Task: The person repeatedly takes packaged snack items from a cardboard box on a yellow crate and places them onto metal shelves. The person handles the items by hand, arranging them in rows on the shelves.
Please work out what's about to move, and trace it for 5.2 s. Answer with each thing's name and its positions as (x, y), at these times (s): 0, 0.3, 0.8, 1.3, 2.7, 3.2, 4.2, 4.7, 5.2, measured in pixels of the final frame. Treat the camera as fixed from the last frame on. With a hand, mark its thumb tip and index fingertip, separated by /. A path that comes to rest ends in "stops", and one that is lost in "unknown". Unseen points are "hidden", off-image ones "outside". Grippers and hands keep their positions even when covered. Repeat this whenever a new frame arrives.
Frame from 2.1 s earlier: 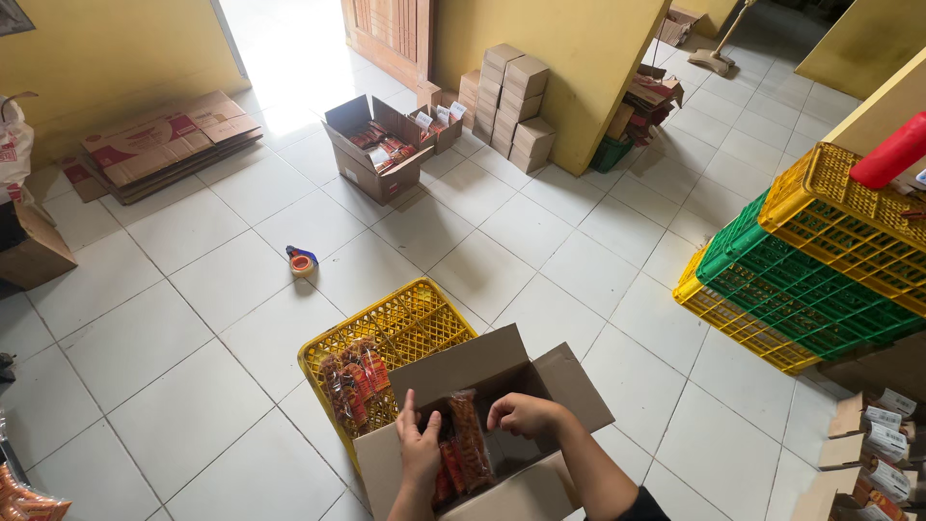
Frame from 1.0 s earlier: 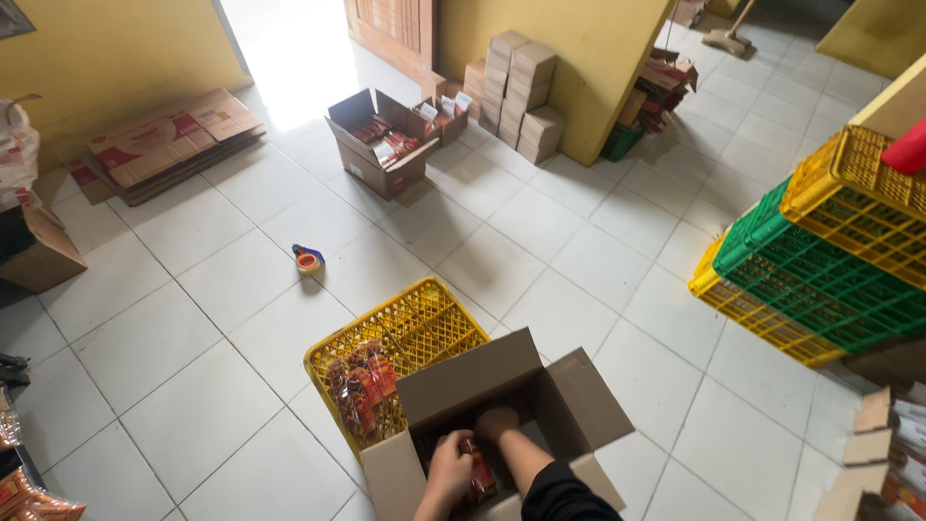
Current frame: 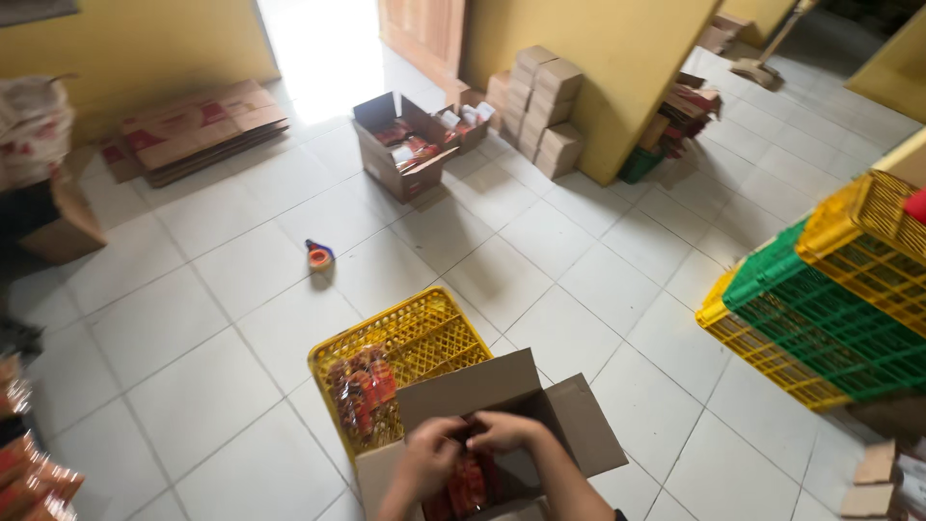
bunch of red-labelled snack packets: (362, 386) (365, 382) (376, 373) (356, 370) (428, 421) (441, 433) (476, 431) (482, 439) (515, 417)
left hand: (452, 442)/(456, 426) (332, 406)/(327, 390) (374, 387)/(345, 371) (366, 357)/(358, 346) (464, 439)/(415, 412) (455, 451)/(448, 434) (493, 456)/(469, 439) (490, 455)/(481, 441) (511, 470)/(527, 444)
right hand: (467, 445)/(462, 430) (377, 374)/(379, 350) (372, 406)/(385, 353) (341, 360)/(371, 331) (468, 450)/(460, 431) (506, 438)/(501, 406) (518, 425)/(524, 415) (488, 441)/(490, 443) (531, 423)/(534, 418)

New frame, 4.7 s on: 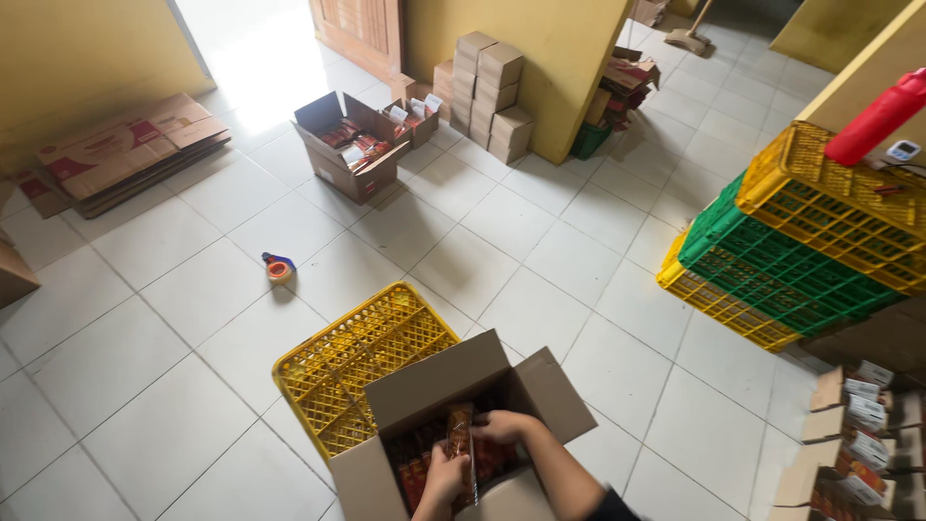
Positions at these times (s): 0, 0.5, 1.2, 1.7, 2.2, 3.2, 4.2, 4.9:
bunch of red-labelled snack packets: (460, 440) (492, 412) (487, 436) hidden hidden hidden hidden hidden
left hand: (468, 456)/(458, 443) (492, 467)/(506, 438) (489, 476)/(498, 445) (456, 450)/(456, 418) outside outside outside outside
right hand: (465, 442)/(468, 443) (506, 418)/(509, 412) (492, 457)/(497, 448) (480, 433)/(479, 405) (343, 464)/(326, 428) outside outside outside

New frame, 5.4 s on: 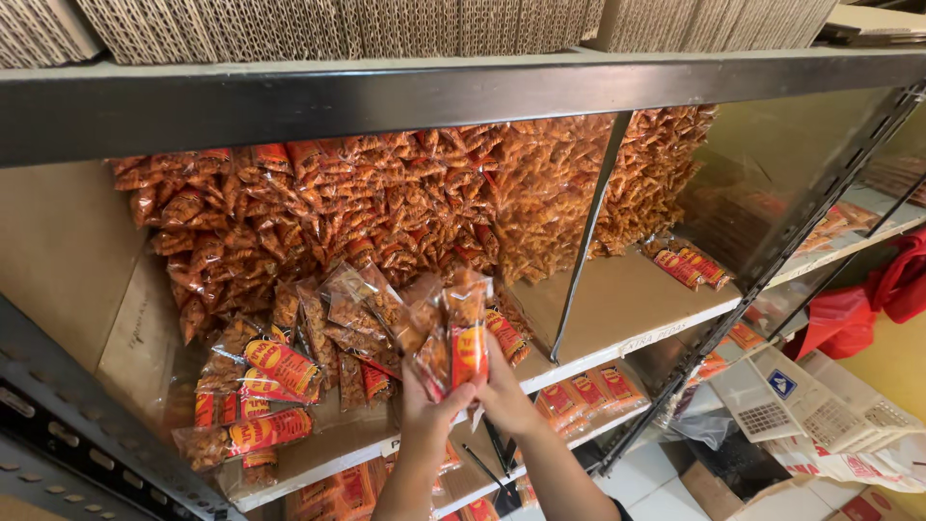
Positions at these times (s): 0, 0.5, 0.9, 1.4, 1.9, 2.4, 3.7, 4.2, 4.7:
bunch of red-labelled snack packets: (451, 336) (432, 376) (440, 383) (461, 376) (476, 482) outside outside outside outside
left hand: (469, 384)/(435, 339) (427, 384)/(431, 357) (414, 385)/(427, 360) (491, 408)/(461, 376) (458, 497)/(482, 451) outside outside outside outside
right hand: (468, 379)/(467, 326) (465, 422)/(466, 346) (527, 426)/(538, 368) (499, 388)/(505, 349) (499, 499)/(534, 462) outside outside outside outside

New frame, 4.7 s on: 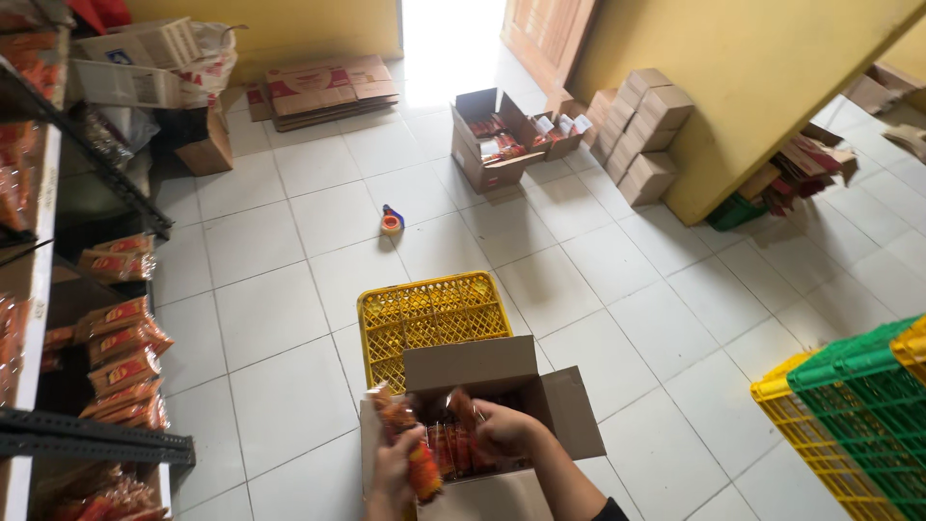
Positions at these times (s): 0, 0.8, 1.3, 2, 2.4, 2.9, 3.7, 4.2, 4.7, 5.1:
bunch of red-labelled snack packets: (409, 441) (444, 428) (428, 450) (495, 440) hidden hidden hidden hidden hidden hidden
left hand: (423, 431)/(415, 419) (423, 412)/(429, 403) (416, 439)/(433, 439) (395, 422)/(405, 412) (344, 404)/(358, 391) outside outside outside outside outside
right hand: (469, 441)/(453, 422) (461, 465)/(448, 415) (442, 449)/(447, 442) (478, 455)/(488, 424) (421, 415)/(423, 383) (161, 407)/(159, 366) outside outside outside outside

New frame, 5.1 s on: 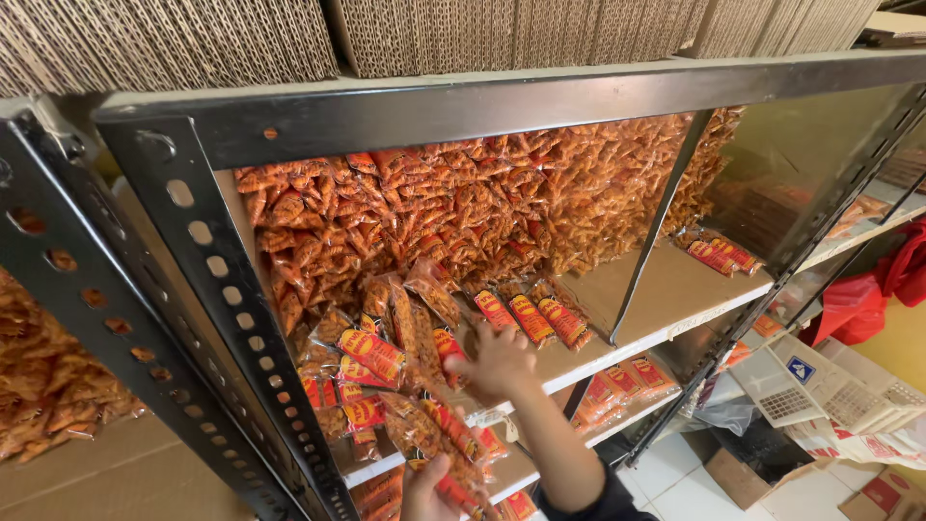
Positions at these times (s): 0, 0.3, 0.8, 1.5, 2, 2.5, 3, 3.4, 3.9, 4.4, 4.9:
bunch of red-labelled snack packets: (438, 446) (429, 458) (425, 473) outside outside outside outside outside outside outside outside
left hand: (442, 457)/(437, 412) (399, 448)/(432, 422) (397, 469)/(435, 424) outside outside outside outside outside outside outside outside
right hand: (448, 360)/(481, 326) (462, 365)/(472, 332) (515, 361)/(505, 333) outside outside outside outside unknown

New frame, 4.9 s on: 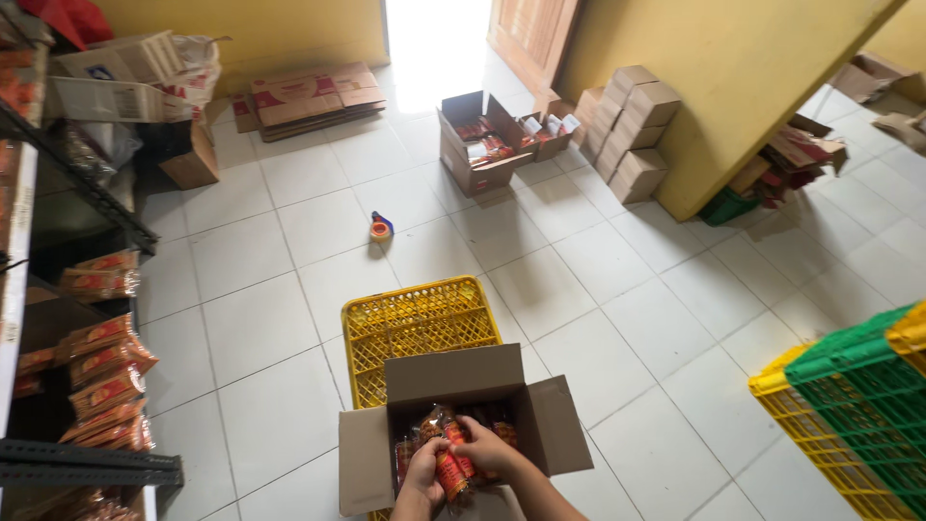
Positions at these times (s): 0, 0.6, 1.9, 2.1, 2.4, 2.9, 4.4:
bunch of red-labelled snack packets: (449, 456) (440, 462) (512, 425) hidden hidden hidden hidden
left hand: (450, 436)/(460, 436) (441, 439)/(446, 438) (504, 472)/(507, 445) (493, 483)/(498, 446) (465, 484)/(455, 425) (454, 487)/(443, 428) (456, 464)/(458, 437)
right hand: (454, 444)/(458, 416) (504, 430)/(506, 425) (515, 428)/(525, 421) (510, 422)/(516, 422) (499, 426)/(510, 413) (487, 445)/(499, 408) (436, 442)/(433, 406)

